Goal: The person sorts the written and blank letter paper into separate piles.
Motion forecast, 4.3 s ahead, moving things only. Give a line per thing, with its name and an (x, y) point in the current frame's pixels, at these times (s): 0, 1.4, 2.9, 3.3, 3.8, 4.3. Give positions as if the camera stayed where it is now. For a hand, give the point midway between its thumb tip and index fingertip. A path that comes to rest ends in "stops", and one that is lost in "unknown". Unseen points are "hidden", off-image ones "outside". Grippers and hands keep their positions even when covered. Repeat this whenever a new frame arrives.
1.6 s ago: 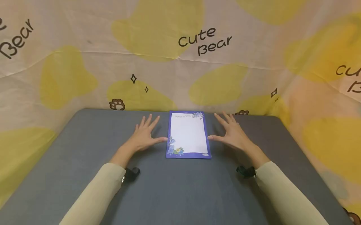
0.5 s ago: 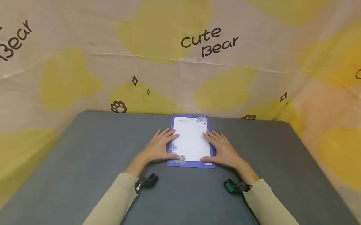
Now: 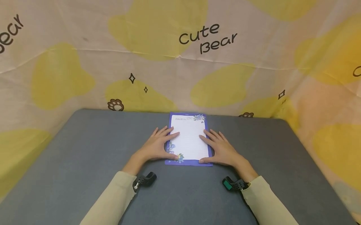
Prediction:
left hand: (177, 146) (176, 140) (175, 136) stops
right hand: (198, 148) (210, 129) (206, 137) stops

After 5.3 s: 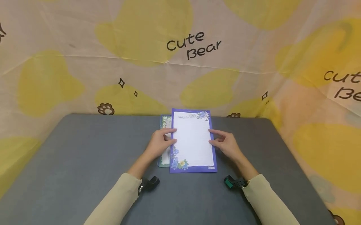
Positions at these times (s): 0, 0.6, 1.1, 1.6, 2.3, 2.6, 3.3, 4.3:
purple-bordered written letter paper: (192, 139) (215, 138) (223, 139) stops
green-bordered blank letter paper: (165, 140) (165, 140) (165, 140) (165, 140) (165, 140) (165, 140) (183, 141) (181, 142)
left hand: (174, 136) (195, 134) (202, 136) (203, 137) (174, 131) (169, 135) (172, 142) (171, 140)
right hand: (207, 136) (229, 133) (235, 132) (234, 136) (207, 132) (195, 135) (186, 146) (196, 131)

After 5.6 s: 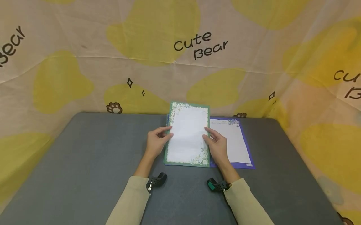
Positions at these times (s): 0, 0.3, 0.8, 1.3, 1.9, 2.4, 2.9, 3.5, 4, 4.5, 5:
green-bordered blank letter paper: (188, 133) (187, 133) (182, 133) (164, 134) (149, 134) (143, 136) (142, 140) stops
left hand: (170, 131) (169, 131) (163, 130) (145, 130) (130, 132) (126, 134) (124, 137) (125, 135) (159, 134) (178, 139) (176, 140)
right hand: (202, 132) (205, 132) (200, 131) (182, 129) (167, 131) (160, 134) (157, 136) (169, 131) (185, 136) (193, 137) (190, 141)

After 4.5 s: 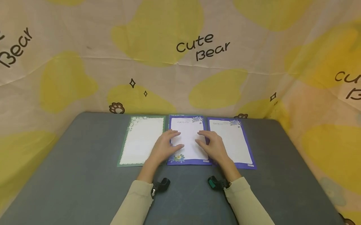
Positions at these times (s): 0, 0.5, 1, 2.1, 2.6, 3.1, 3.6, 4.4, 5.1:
purple-bordered written letter paper: (188, 139) (188, 139) (188, 140) (189, 140) (188, 141) (191, 139) (193, 136) (204, 134) (228, 134)
left hand: (180, 139) (178, 140) (180, 144) (179, 143) (177, 140) (178, 138) (173, 132) (185, 131) (207, 132)
right hand: (195, 137) (192, 141) (191, 145) (193, 142) (201, 131) (203, 129) (206, 127) (218, 128) (243, 126)

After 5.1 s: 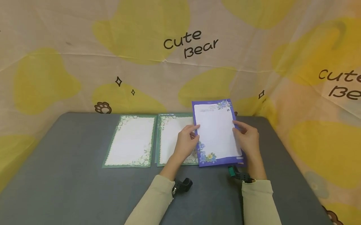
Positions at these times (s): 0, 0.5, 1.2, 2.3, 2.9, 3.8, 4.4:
purple-bordered written letter paper: (217, 133) (223, 135) (221, 139) stops
left hand: (197, 131) (203, 133) (203, 139) (203, 138) (168, 136) (168, 143) (171, 146)
right hand: (232, 125) (239, 128) (234, 134) (227, 136) (225, 136) (188, 145) (187, 147)

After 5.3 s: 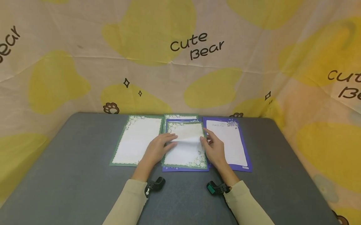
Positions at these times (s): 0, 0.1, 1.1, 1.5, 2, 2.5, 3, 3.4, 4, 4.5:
green-bordered blank letter paper: (186, 145) (186, 145) (186, 138) (183, 139) (162, 137) (140, 136) (136, 141) stops
left hand: (175, 140) (175, 141) (171, 134) (167, 135) (146, 132) (124, 130) (120, 135) (121, 137) (157, 135) (176, 140)
right hand: (200, 133) (199, 134) (201, 133) (197, 135) (179, 135) (157, 135) (151, 138) (153, 137) (187, 138) (192, 139)

